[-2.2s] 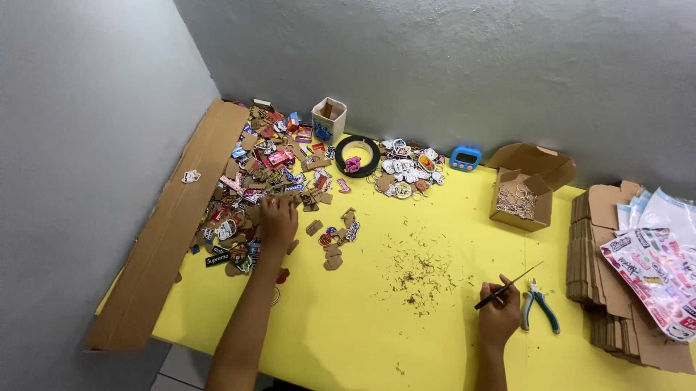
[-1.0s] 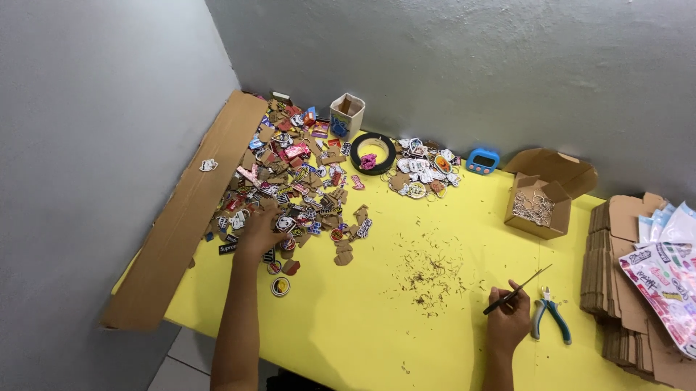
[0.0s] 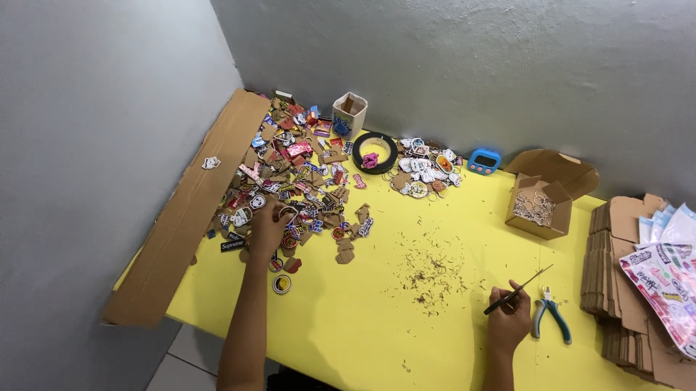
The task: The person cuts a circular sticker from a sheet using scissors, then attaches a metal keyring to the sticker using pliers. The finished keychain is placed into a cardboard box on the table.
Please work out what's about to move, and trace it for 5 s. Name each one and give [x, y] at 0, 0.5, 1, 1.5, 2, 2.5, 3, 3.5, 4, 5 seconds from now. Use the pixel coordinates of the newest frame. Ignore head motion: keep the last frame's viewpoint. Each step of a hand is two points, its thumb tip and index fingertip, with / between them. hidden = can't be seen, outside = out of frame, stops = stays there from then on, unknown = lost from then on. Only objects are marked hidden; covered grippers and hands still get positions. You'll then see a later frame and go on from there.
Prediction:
black-handled scissors: [517, 290] [499, 289] [431, 281] [436, 282] stops
rounded black sticker on cardboard backing: [286, 214] [358, 225] [416, 248] [426, 255] stops
left hand: [291, 215]/[286, 209] [359, 226]/[357, 216] [418, 243]/[414, 238] [430, 252]/[429, 245] [432, 254]/[432, 246] [436, 255]/[435, 248] [430, 253]/[428, 240] [435, 258]/[427, 250] stops
right hand: [496, 291]/[509, 283] [479, 290]/[492, 279] [415, 296]/[413, 270] [423, 298]/[414, 274] [431, 302]/[418, 278] [429, 298]/[421, 281] [425, 299]/[416, 278] [431, 302]/[416, 276] [426, 300]/[431, 316] [425, 300]/[422, 300]

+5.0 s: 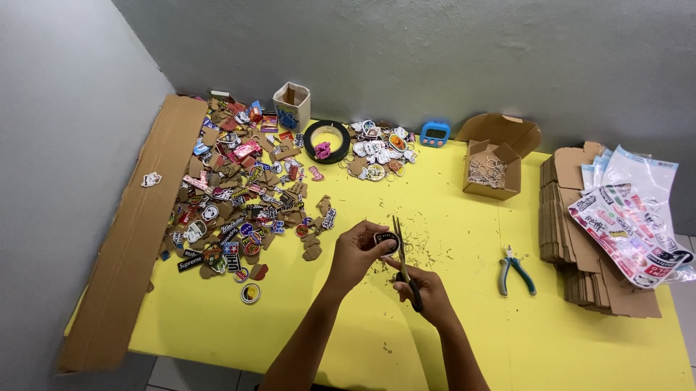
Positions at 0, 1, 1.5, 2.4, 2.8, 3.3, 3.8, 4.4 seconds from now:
right hand: [392, 283]/[390, 283] [394, 285]/[386, 268] stops

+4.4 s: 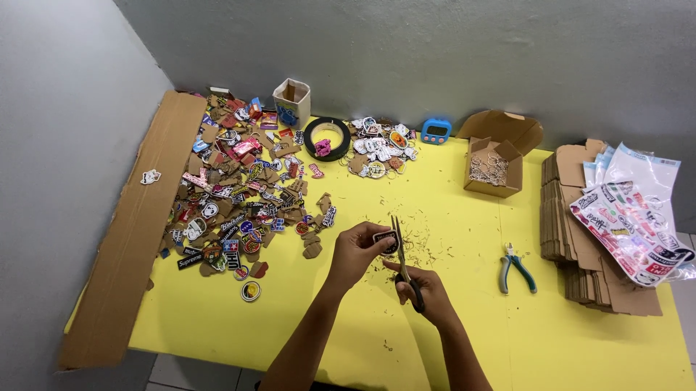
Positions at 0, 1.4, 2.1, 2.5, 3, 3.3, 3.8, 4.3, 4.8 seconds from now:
left hand: [393, 240]/[390, 233] [393, 242]/[392, 233] [386, 230]/[376, 233] [394, 236]/[378, 240] [395, 237]/[388, 230] stops
right hand: [397, 282]/[385, 264] [399, 284]/[385, 266] [402, 285]/[384, 260] [402, 281]/[385, 256] [401, 280]/[386, 257] [399, 278]/[386, 259] [403, 279]/[386, 260] [400, 279]/[394, 289] [398, 280]/[390, 263]

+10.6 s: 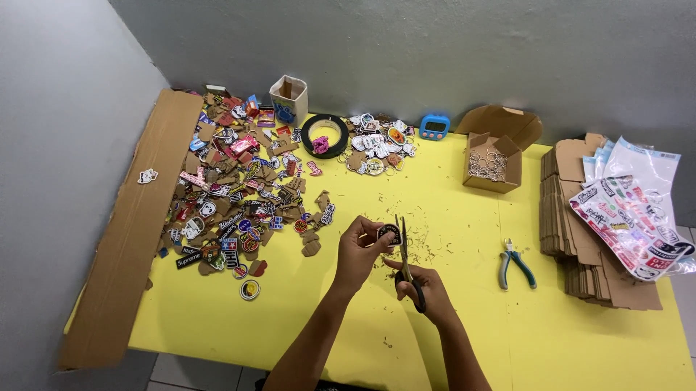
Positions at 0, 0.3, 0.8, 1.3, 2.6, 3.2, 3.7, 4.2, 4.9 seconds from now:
black-handled scissors: [406, 265] [406, 264] [423, 250] [465, 243] stops
rounded black sticker on cardboard backing: [388, 235] [389, 235] [370, 228] [354, 232] [395, 260] stops
left hand: [391, 233]/[382, 233] [391, 234]/[381, 233] [371, 227]/[365, 217] [360, 227]/[360, 225] [397, 270]/[394, 254] [397, 280]/[393, 256] stops
right hand: [398, 281]/[384, 265] [395, 281]/[388, 266] [405, 267]/[421, 247] [468, 266]/[478, 249] [431, 235]/[434, 235] [424, 234]/[426, 232] [403, 255]/[405, 252] stops

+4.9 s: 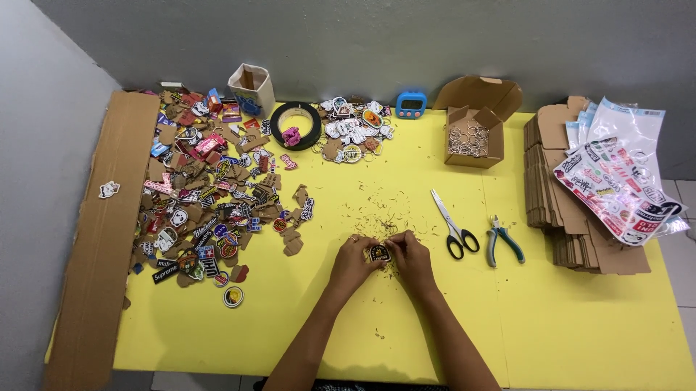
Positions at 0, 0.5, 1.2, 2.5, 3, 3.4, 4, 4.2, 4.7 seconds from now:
rounded black sticker on cardboard backing: [380, 253] [380, 253] [377, 256] [375, 243] [376, 242] [380, 244] stops
left hand: [383, 265]/[377, 245] [383, 264]/[377, 245] [384, 267]/[375, 247] [377, 240]/[381, 235] [377, 239]/[383, 235] [381, 241]/[385, 238] stops

